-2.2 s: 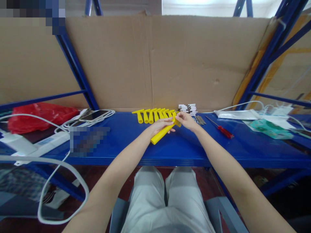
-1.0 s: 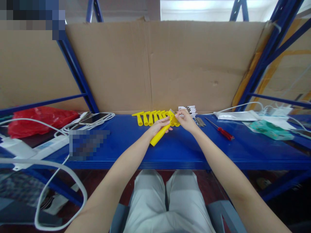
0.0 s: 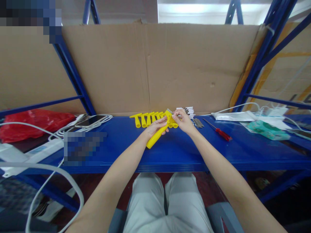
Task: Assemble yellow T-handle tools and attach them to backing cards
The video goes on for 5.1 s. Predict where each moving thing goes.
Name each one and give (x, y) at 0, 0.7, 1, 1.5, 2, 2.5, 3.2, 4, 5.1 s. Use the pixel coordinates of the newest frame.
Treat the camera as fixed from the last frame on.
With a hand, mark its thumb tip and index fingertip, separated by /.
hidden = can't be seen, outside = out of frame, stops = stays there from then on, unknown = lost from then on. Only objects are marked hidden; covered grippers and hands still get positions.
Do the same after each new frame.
left hand: (168, 123)/(169, 115) (168, 124)/(169, 117) (168, 123)/(168, 116) (168, 123)/(169, 117) (170, 124)/(171, 118) (171, 125)/(172, 118) (172, 126)/(174, 120) (168, 123)/(167, 116) (170, 124)/(170, 118)

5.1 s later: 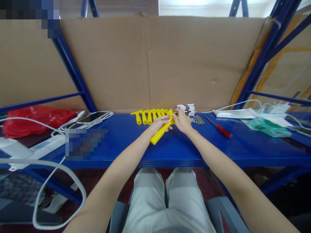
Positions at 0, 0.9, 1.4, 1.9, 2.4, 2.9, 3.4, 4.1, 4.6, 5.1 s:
yellow T-handle tool: (162, 130) (160, 127) (159, 127) stops
red-handled screwdriver: (220, 129) (220, 129) (221, 125) (222, 120) (200, 109) (199, 111) (197, 113) stops
left hand: (171, 121)/(171, 115) (166, 118)/(164, 112) (164, 118)/(162, 111) stops

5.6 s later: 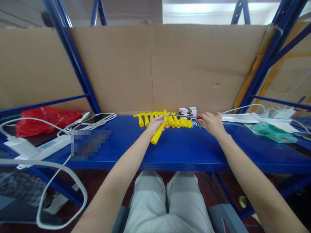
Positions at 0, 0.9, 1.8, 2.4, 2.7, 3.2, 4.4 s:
red-handled screwdriver: (198, 117) (197, 120) (196, 121) (196, 122) stops
right hand: (200, 118)/(199, 118) (198, 122)/(198, 122) (196, 124)/(196, 123) (196, 123)/(197, 123) (194, 123)/(194, 123) stops

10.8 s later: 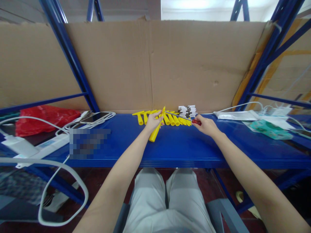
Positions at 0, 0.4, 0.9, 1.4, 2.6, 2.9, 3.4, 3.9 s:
red-handled screwdriver: (194, 121) (193, 121) (194, 121) (193, 121) (193, 121) (193, 122) (194, 126) (196, 127)
left hand: (165, 116)/(162, 110) (164, 116)/(162, 110) (163, 117)/(162, 110) (164, 116)/(161, 110) (163, 116)/(161, 109) (163, 116)/(162, 109) (161, 124)/(163, 116) (162, 125)/(163, 118)
right hand: (193, 123)/(194, 122) (192, 123)/(192, 122) (193, 123)/(194, 122) (192, 124)/(193, 123) (192, 124)/(192, 123) (191, 124)/(192, 123) (193, 128)/(193, 128) (196, 128)/(196, 128)

